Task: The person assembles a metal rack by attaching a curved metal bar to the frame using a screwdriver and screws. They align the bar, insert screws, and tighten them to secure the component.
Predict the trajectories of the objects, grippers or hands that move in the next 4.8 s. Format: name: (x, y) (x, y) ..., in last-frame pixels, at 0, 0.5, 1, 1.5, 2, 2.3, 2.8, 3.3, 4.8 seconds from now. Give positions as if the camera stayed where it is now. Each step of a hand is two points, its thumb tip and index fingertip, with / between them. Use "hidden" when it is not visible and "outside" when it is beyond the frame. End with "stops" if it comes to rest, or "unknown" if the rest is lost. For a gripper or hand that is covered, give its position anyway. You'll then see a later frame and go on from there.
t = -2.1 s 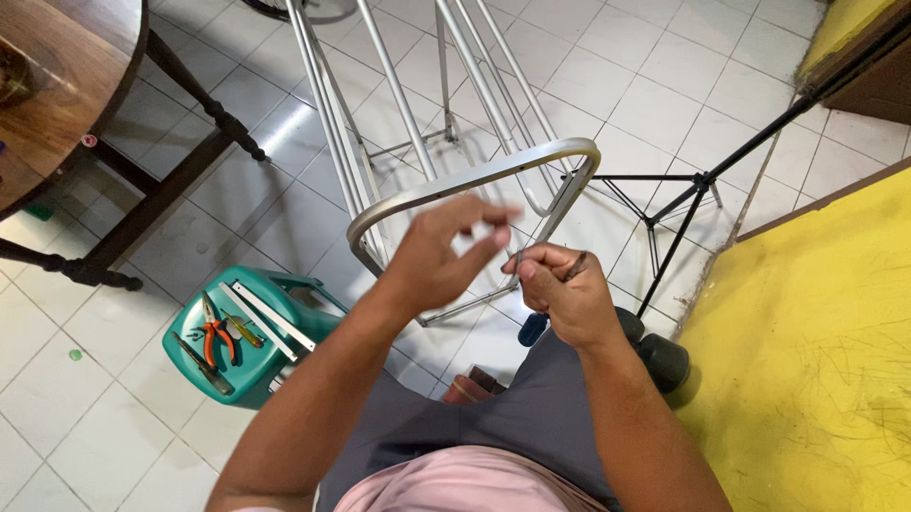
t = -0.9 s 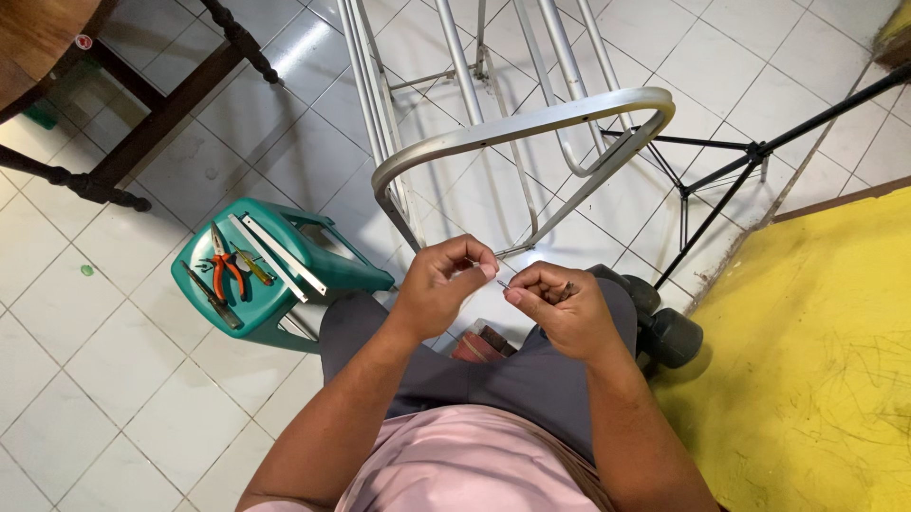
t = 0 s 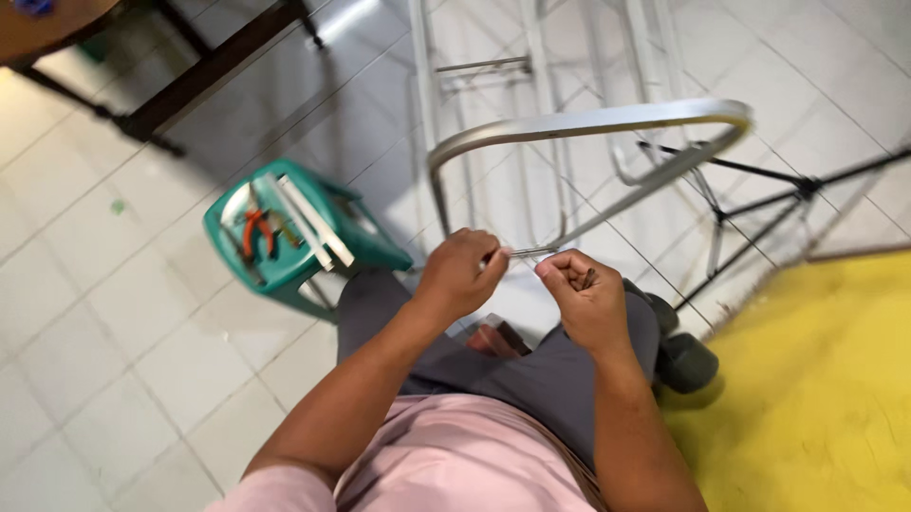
silver metal drying rack: (555, 114) (555, 114) (555, 114) (555, 114) (555, 114) (574, 115) (577, 112) (572, 103) (573, 103)
blue-handled screwdriver: (581, 284) (506, 319) (503, 363) (525, 353) (658, 196) (625, 139) (604, 141) (603, 152) (593, 149)
small screw: (521, 255) (454, 284) hidden hidden hidden hidden hidden hidden hidden
left hand: (507, 252)/(497, 260) (447, 294)/(448, 278) (289, 232)/(293, 232) (255, 244)/(255, 242) (432, 125)/(433, 108) (587, 81)/(560, 116) (574, 79)/(563, 111) (566, 73)/(553, 107) (565, 79)/(553, 108)
right hand: (542, 267)/(540, 272) (466, 285)/(466, 296) (479, 323)/(468, 328) (508, 336)/(496, 339) (613, 176)/(631, 149) (593, 141)/(591, 109) (582, 145)/(585, 121) (580, 151)/(583, 124) (579, 149)/(577, 123)

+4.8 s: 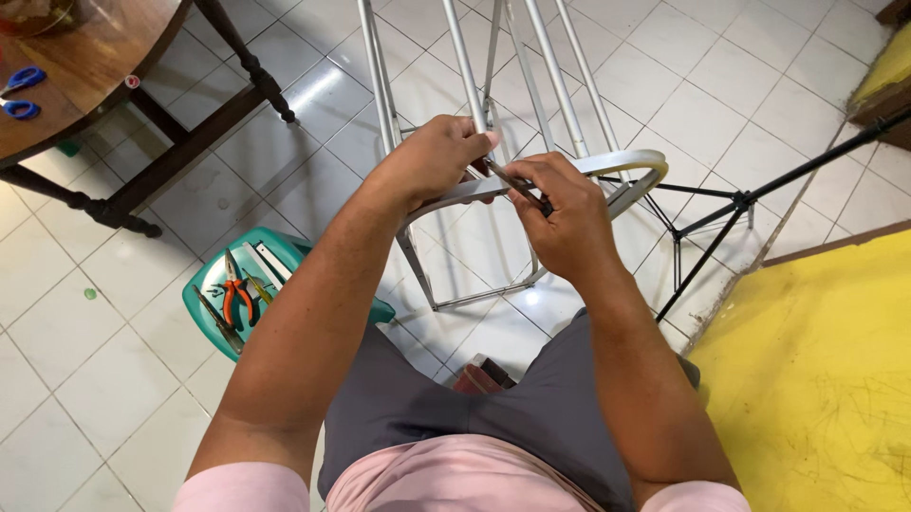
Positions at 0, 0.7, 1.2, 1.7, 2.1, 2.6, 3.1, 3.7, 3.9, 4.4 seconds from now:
silver metal drying rack: (505, 149) (504, 145) (506, 155) (506, 157) (511, 151) (510, 153) (510, 153) (519, 157) (514, 159) (513, 170)
blue-handled screwdriver: (524, 191) (524, 193) (542, 191) (543, 182) (520, 266) (519, 267) (541, 266) (655, 215) (650, 208) (637, 183)
left hand: (493, 131)/(488, 156) (486, 110)/(488, 134) (486, 86)/(490, 116) (484, 79)/(489, 102) (476, 71)/(482, 98) (476, 72)/(482, 97) (488, 103)/(489, 120) (434, 98)/(440, 94) (424, 139)/(427, 140) (433, 176)/(411, 210)
right hand: (512, 192)/(506, 170) (513, 192)/(507, 169) (519, 184)/(519, 158) (535, 188)/(538, 155) (503, 249)/(499, 234) (502, 254)/(498, 244) (525, 253)/(523, 246) (622, 211)/(642, 182) (659, 191)/(642, 166) (609, 172)/(604, 173)

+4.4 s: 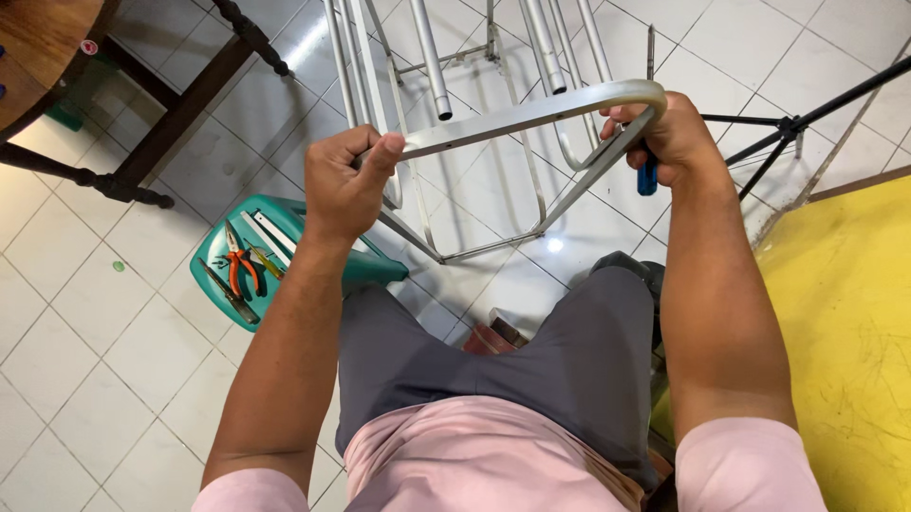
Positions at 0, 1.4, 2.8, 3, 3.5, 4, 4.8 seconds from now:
silver metal drying rack: (491, 121) (456, 120) (414, 126) (416, 121) (419, 122) (415, 122) (415, 131)
blue-handled screwdriver: (649, 121) (636, 130) (581, 180) (581, 181) (584, 177) (585, 168) (590, 164)
left hand: (398, 138)/(386, 177) (353, 136)/(349, 164) (551, 122)/(559, 132) (556, 125)/(563, 136) (552, 132)/(560, 139) (514, 164)/(520, 159) (546, 201)/(537, 181)
right hand: (615, 110)/(611, 113) (610, 112)/(604, 124) (552, 183)/(546, 168) (551, 184)/(547, 171) (559, 169)/(547, 162) (560, 162)/(550, 156) (561, 159)/(553, 157)

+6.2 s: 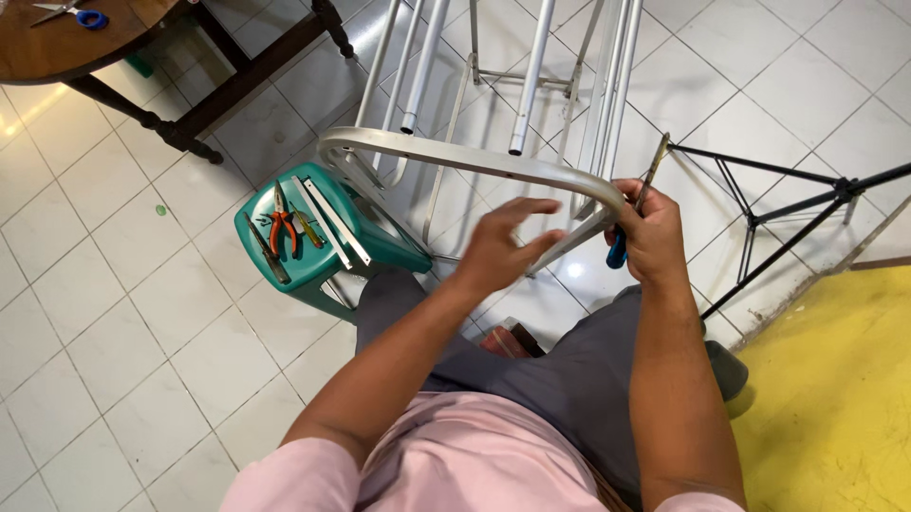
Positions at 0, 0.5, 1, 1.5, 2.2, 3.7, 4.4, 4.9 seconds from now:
silver metal drying rack: (491, 142) (492, 127) (545, 117) (665, 143) (679, 151) (536, 113) (533, 94) (536, 99)
blue-handled screwdriver: (638, 203) (636, 262) (643, 244) (630, 270) (619, 256) (645, 227) (641, 223) (653, 199)
left hand: (563, 235)/(557, 208) (324, 174)/(323, 153) (392, 164)/(430, 165) (549, 212)/(568, 212) (595, 199)/(610, 213) outside/(413, 15) (380, 43)/(362, 12) (426, 173)/(442, 175)
right hand: (608, 191)/(604, 192) (611, 237)/(614, 233) (635, 209)/(635, 210) (611, 241)/(616, 237) (589, 230)/(612, 223) (629, 189)/(641, 170) (629, 176)/(623, 183) (632, 168)/(628, 181)

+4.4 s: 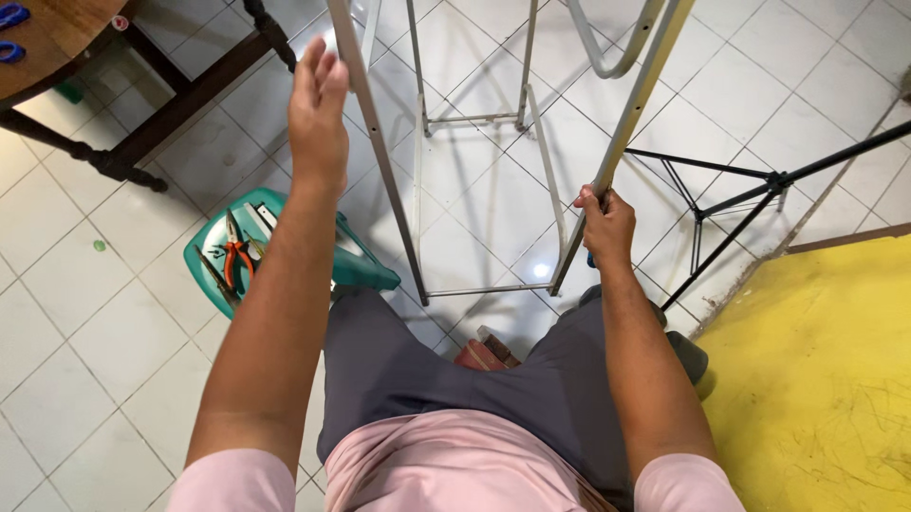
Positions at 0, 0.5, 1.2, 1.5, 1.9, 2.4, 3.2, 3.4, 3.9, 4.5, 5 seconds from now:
silver metal drying rack: (491, 114) (494, 118) (515, 123) (518, 134) (531, 145) (536, 147) (509, 158) (507, 161) (514, 176) (528, 193) (528, 193)
blue-handled screwdriver: (599, 232) (609, 209) (624, 218) (637, 211) (670, 173) (679, 145) (647, 111) (652, 119) (660, 146) (621, 307) (681, 325)
left hand: (339, 67)/(319, 36) (391, 192)/(407, 193) (419, 163)/(431, 187) (413, 151)/(430, 170) (419, 130)/(440, 149) (423, 128)/(443, 142) (425, 178)/(441, 181) (432, 192)/(447, 192) (454, 226)/(465, 219) (477, 284)/(475, 256) (538, 333)/(527, 302)
right hand: (585, 188)/(580, 195) (588, 181)/(585, 194) (608, 211)/(615, 212) (621, 200)/(626, 198) (647, 177)/(656, 187) (657, 149)/(666, 160) (636, 129)/(645, 137) (637, 130)/(647, 136) (645, 162)/(669, 129) (625, 336)/(626, 294) (704, 344)/(731, 333)

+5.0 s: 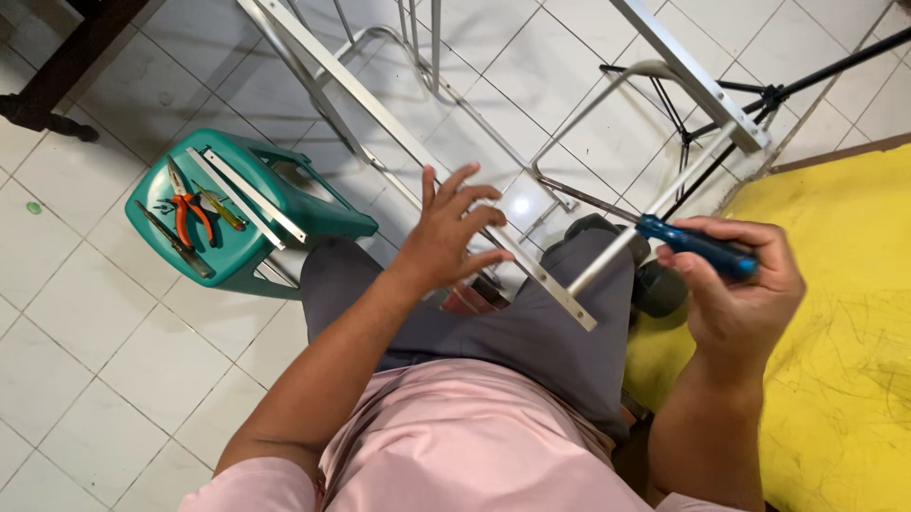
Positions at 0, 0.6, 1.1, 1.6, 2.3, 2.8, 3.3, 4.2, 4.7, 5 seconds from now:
blue-handled screwdriver: (658, 230) (660, 264) (652, 265) (657, 264) (612, 257) (317, 307) (182, 212) (176, 205) (193, 195) (193, 195)
small flat grey metal tool: hidden hidden hidden hidden hidden hidden (415, 282) (451, 274) (528, 270) (509, 268)
left hand: (512, 259)/(499, 227) (489, 217)/(467, 186) (490, 211)/(467, 186) (481, 216)/(438, 170) (495, 229)/(516, 236) (378, 264)/(394, 253) (231, 214)/(225, 204) (234, 205)/(186, 190) (514, 216)/(525, 218) (490, 211)/(505, 219)
right hand: (681, 247)/(708, 233) (670, 279)/(703, 262) (670, 274)/(706, 259) (691, 275)/(723, 267) (672, 270)/(707, 251) (397, 322)/(401, 294) (416, 319)/(413, 288) (461, 281)/(459, 271) (532, 252)/(527, 242) (516, 245)/(510, 233)

